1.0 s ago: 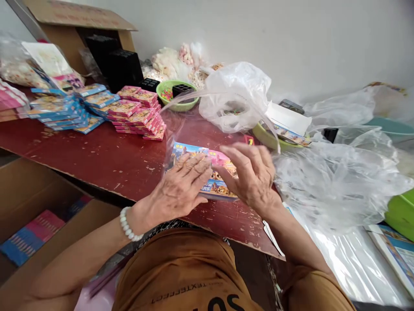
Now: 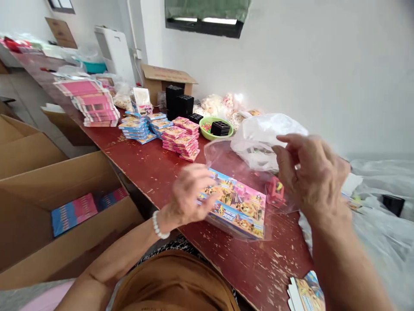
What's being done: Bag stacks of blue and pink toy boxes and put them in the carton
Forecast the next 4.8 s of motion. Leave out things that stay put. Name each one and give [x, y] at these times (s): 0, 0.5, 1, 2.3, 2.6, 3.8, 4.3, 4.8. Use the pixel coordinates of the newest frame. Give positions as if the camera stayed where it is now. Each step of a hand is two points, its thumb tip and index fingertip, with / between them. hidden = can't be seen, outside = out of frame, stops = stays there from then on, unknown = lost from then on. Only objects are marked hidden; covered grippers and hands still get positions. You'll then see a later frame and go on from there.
clear plastic bag: [243, 186] [233, 191] [229, 189] [237, 191] [239, 189] hidden hidden [231, 183]
left hand: [219, 194]/[216, 178] [215, 139]/[214, 149] [216, 136]/[216, 146] [216, 141]/[197, 151] [220, 137]/[212, 147] unknown
right hand: [274, 148]/[272, 141] [207, 207]/[208, 183] [211, 146]/[201, 142] [202, 136]/[197, 140] [226, 112]/[215, 114] unknown

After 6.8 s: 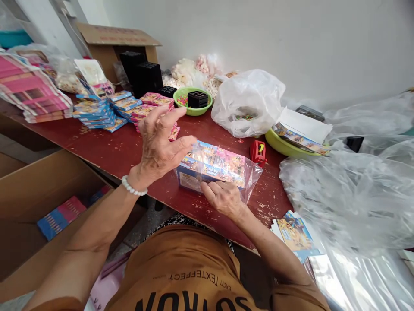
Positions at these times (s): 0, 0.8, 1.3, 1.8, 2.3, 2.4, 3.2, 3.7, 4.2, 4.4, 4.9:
blue and pink toy display box: [212, 168] [214, 168] [208, 165] [206, 167] [207, 171] [206, 171] [215, 169] [218, 168] [221, 168] stops
clear plastic bag: [217, 169] [206, 167] [207, 168] [207, 166] [204, 161] [203, 161] [201, 163] stops
left hand: [188, 141]/[190, 135] [203, 171]/[215, 159] [217, 179]/[215, 154] [217, 183]/[216, 155] [210, 179]/[217, 158] [210, 179]/[217, 157] [170, 158]/[171, 150] [167, 171]/[163, 174] [172, 177]/[168, 175] [169, 176]/[168, 174] [169, 161]/[163, 164]
right hand: [207, 184]/[204, 188] [205, 186]/[204, 192] [250, 214]/[263, 202] [242, 201]/[246, 207] [235, 172]/[240, 169] [240, 161]/[244, 164] [213, 193]/[213, 151] [214, 191]/[213, 151] [215, 186]/[214, 151] stops

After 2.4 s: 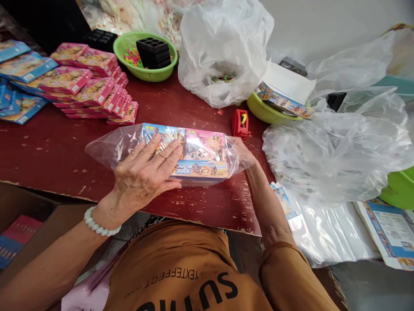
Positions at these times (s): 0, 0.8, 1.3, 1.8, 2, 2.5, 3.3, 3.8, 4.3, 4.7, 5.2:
clear plastic bag: [171, 154] [165, 163] [163, 164] [166, 163] [164, 163] [162, 164] [160, 166] stops
left hand: [183, 178]/[187, 149] [98, 173]/[113, 148] [101, 195]/[103, 194] [124, 192]/[119, 188] [118, 192]/[117, 187] [103, 175]/[99, 179] [98, 173]/[90, 183] [96, 183]/[102, 178] [82, 194]/[101, 178] [89, 180]/[94, 181] [88, 179]/[88, 185]
right hand: [219, 144]/[224, 145] [189, 197]/[181, 139] [190, 193]/[182, 139] [191, 188]/[183, 139] stops

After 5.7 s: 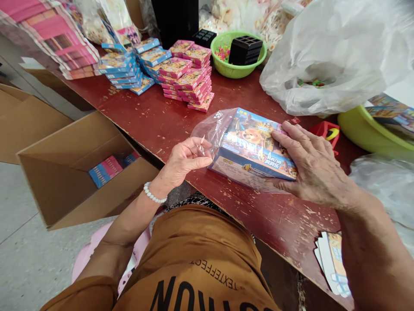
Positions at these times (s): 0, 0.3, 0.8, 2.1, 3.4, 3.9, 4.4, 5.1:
left hand: [213, 161]/[209, 148] [213, 161]/[212, 152] [213, 164]/[210, 154] [213, 163]/[193, 160] [206, 166]/[193, 160] [208, 165]/[197, 156] [204, 164]/[197, 157] [202, 160]/[195, 156]

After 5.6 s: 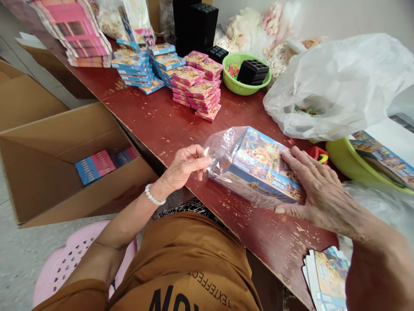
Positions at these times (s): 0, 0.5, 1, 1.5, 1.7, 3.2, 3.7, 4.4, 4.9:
clear plastic bag: [254, 167] [263, 176] [267, 175] [268, 175] stops
left hand: [214, 162]/[203, 162] [215, 164]/[200, 165] [216, 170]/[210, 163] [217, 168]/[214, 168] [218, 168]/[212, 170] [217, 160]/[217, 161] [218, 163]/[213, 166] [223, 172]/[214, 166] [220, 163]/[209, 161]
right hand: [274, 202]/[286, 151] [215, 160]/[203, 130] [217, 159]/[216, 163] [220, 160]/[220, 161] [220, 160]/[221, 161] [217, 158]/[219, 162] [220, 158]/[220, 162] [209, 152]/[217, 158] [213, 149]/[213, 155]

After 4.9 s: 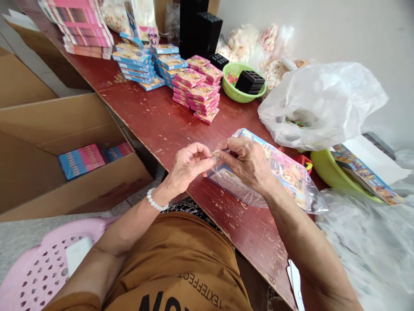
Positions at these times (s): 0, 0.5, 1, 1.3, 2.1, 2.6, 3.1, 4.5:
left hand: [219, 161]/[208, 159] [214, 158]/[200, 157] [212, 170]/[213, 165] [221, 170]/[210, 167] [218, 165]/[209, 168] [214, 169]/[210, 169] [218, 168]/[213, 172] [223, 163]/[213, 156]
right hand: [212, 147]/[212, 154] [213, 145]/[214, 149] [218, 146]/[215, 147] [218, 145]/[215, 148] [220, 175]/[217, 169] [223, 160]/[217, 159] [223, 158]/[217, 162] [233, 164]/[217, 142]

